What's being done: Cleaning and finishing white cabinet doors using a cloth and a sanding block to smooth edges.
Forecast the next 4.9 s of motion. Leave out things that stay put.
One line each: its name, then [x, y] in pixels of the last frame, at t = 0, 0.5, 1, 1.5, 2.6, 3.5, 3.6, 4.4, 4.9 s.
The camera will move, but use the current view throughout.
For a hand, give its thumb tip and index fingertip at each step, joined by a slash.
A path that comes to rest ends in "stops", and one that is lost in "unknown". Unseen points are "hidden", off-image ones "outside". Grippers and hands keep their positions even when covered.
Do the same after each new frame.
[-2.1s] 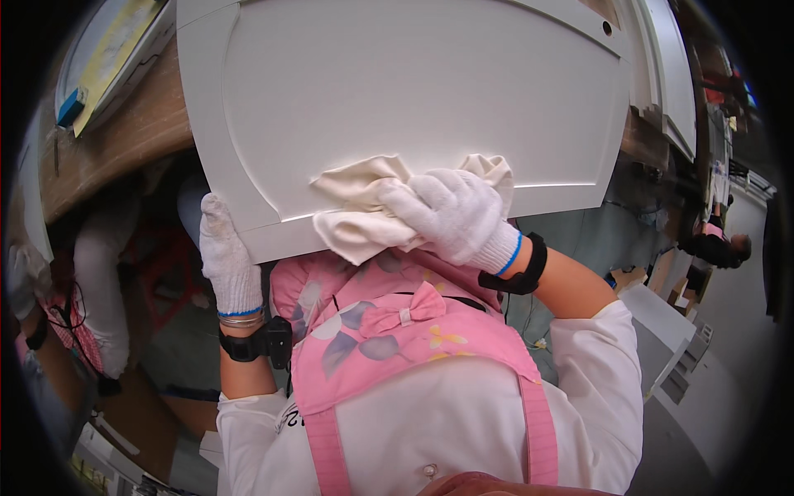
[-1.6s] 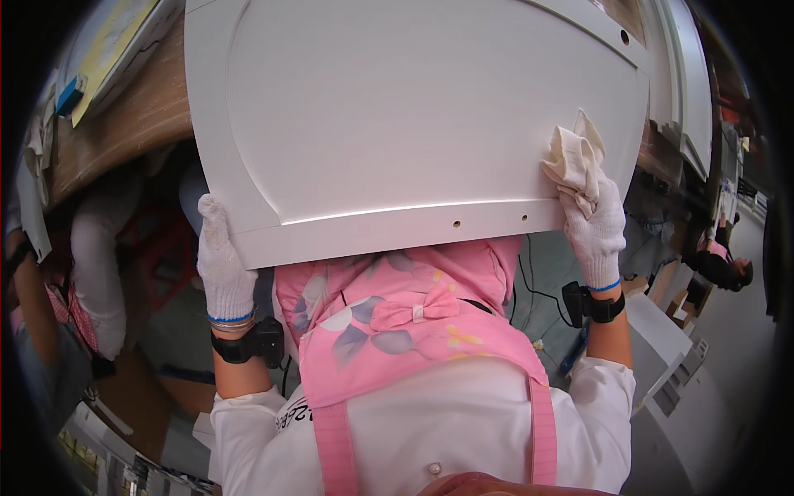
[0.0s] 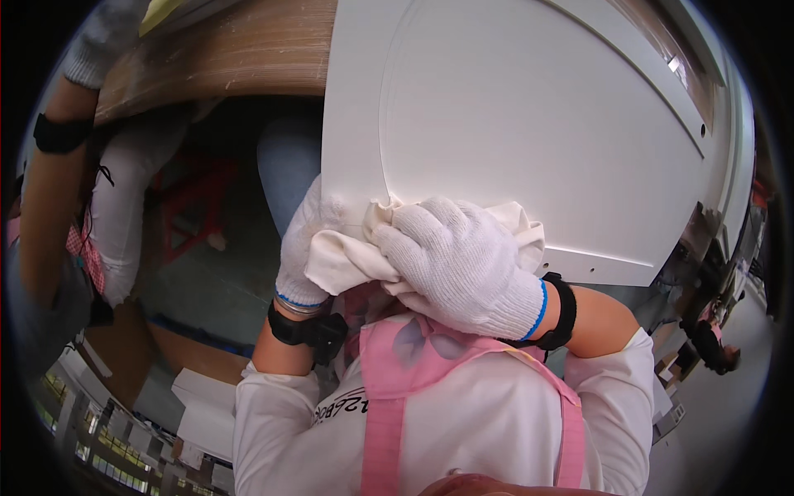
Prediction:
cream cleaning cloth: [378, 248] [655, 257] [613, 207] [578, 246] [665, 242] [660, 257] [660, 257] [668, 271] [571, 146]
white cabinet door with hinge holes: [521, 136] [536, 149] [537, 142] [541, 120] hidden [541, 115] [541, 114] [542, 118] [540, 111]
left hand: [331, 198]/[360, 168] [318, 199]/[342, 163] [289, 184]/[315, 160] [288, 170]/[312, 145] unknown
right hand: [410, 283]/[389, 242] [648, 270]/[659, 255] [602, 249]/[619, 229] [576, 271]/[593, 253] [653, 254]/[664, 256] [645, 270]/[657, 271] [646, 270]/[658, 272] [657, 278]/[662, 278] [538, 199]/[544, 141]

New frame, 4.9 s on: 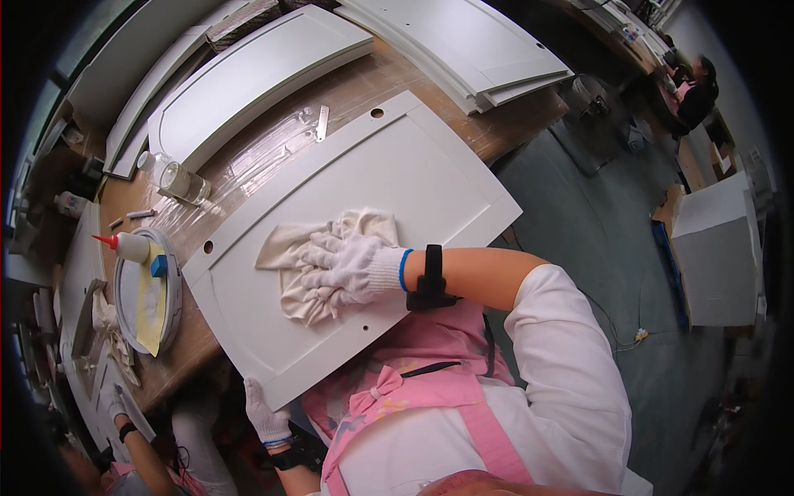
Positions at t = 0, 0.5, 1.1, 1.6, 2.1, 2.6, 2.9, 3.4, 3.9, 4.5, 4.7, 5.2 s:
cream cleaning cloth: [320, 260] [342, 170] [239, 307] [232, 314] [243, 265] [290, 331] [360, 224] [533, 160] [504, 206] [553, 259] [583, 248] [577, 198]
white cabinet door with hinge holes: [341, 236] [332, 253] [308, 260] [315, 253] [302, 270] [335, 250] [341, 243] [342, 233] [345, 243] [351, 177] [483, 113] [570, 67]
left hand: [246, 381]/[251, 368] [255, 377]/[261, 361] [254, 374]/[266, 355] [265, 374]/[273, 358] [246, 389]/[263, 358] [258, 382]/[267, 365] [255, 387]/[260, 372] [256, 393]/[258, 373] [278, 379]/[275, 359] [134, 308]/[150, 279] [173, 164]/[208, 142] [259, 230]/[270, 216]
right hand: [333, 303]/[308, 276] [340, 206]/[341, 163] [245, 300]/[249, 291] [237, 332]/[212, 311] [244, 279]/[223, 261] [295, 362]/[271, 356] [356, 254]/[333, 222] [540, 170]/[545, 161] [493, 193]/[486, 188] [552, 257]/[526, 220] [586, 231]/[569, 213] [616, 165]/[600, 152]

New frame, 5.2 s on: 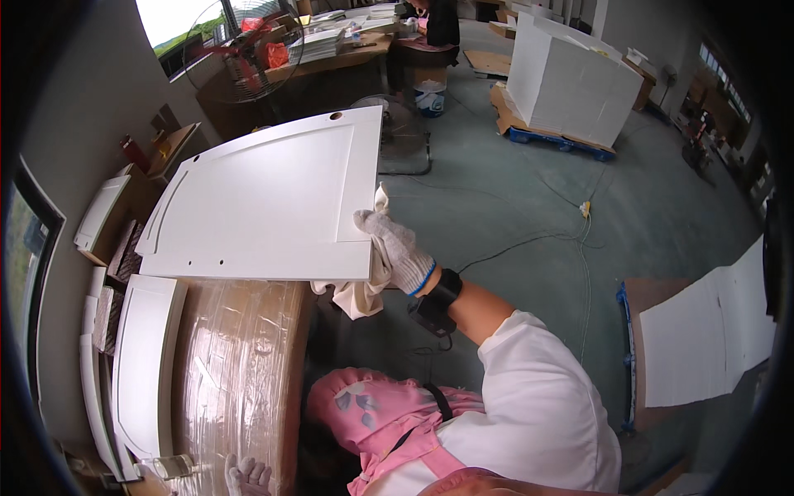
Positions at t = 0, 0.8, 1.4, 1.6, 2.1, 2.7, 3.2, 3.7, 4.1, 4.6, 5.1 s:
cream cleaning cloth: [360, 279] [255, 246] [267, 189] [238, 146] [230, 275] [194, 289] [197, 294] [221, 329] [350, 330] [382, 344] [262, 333]
white cabinet door with hinge holes: [261, 198] [197, 208] [205, 209] stops
white cabinet door with arched panel: [143, 362] [143, 362] [143, 362] [143, 362] [143, 362] [144, 372] [115, 377] [102, 421] [205, 469] [283, 456] [289, 452]
left hand: [232, 470]/[233, 454] outside outside outside [167, 479]/[164, 477] [175, 472]/[174, 475] [109, 477]/[113, 470] unknown
right hand: [359, 218]/[343, 222] [245, 197]/[243, 202] [252, 165]/[252, 160] [237, 110]/[238, 105] [212, 265]/[222, 258] [178, 285]/[187, 277] [179, 272]/[179, 277] [198, 298]/[194, 305] [320, 295]/[308, 305] [351, 315]/[344, 328] [246, 338]/[246, 313]

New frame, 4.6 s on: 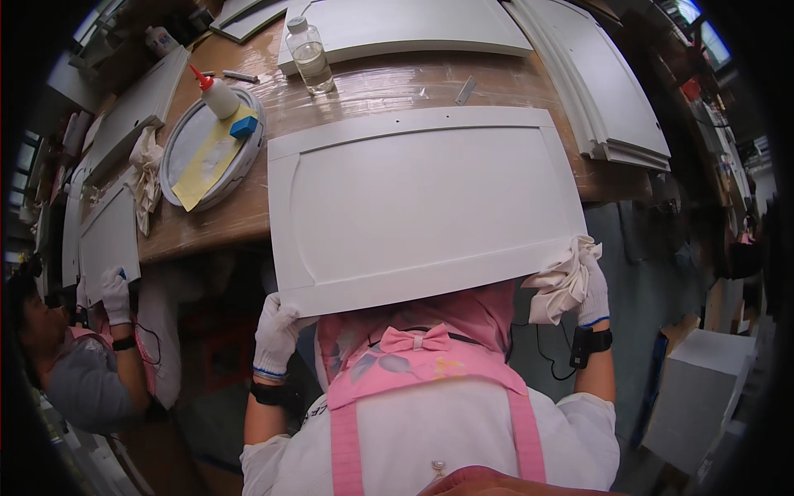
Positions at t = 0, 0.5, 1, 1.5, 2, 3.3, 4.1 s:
cream cleaning cloth: [561, 283] [539, 156] [298, 219] [362, 151] [359, 242] [297, 294] [480, 257]
white cabinet door with arched panel: [424, 205] [411, 205] [394, 204] [386, 208] [404, 207] [404, 206] [423, 211]
left hand: [289, 305]/[293, 295] [287, 273]/[300, 263] [282, 268]/[305, 257] [274, 270]/[304, 257] [283, 274]/[300, 267] [283, 272]/[297, 260] [276, 281]/[282, 273]
right hand: [585, 250]/[566, 242] [537, 142]/[548, 135] [300, 247]/[286, 213] [366, 175]/[369, 136] [367, 236]/[366, 233] [306, 303]/[289, 266] [487, 257]/[489, 230]

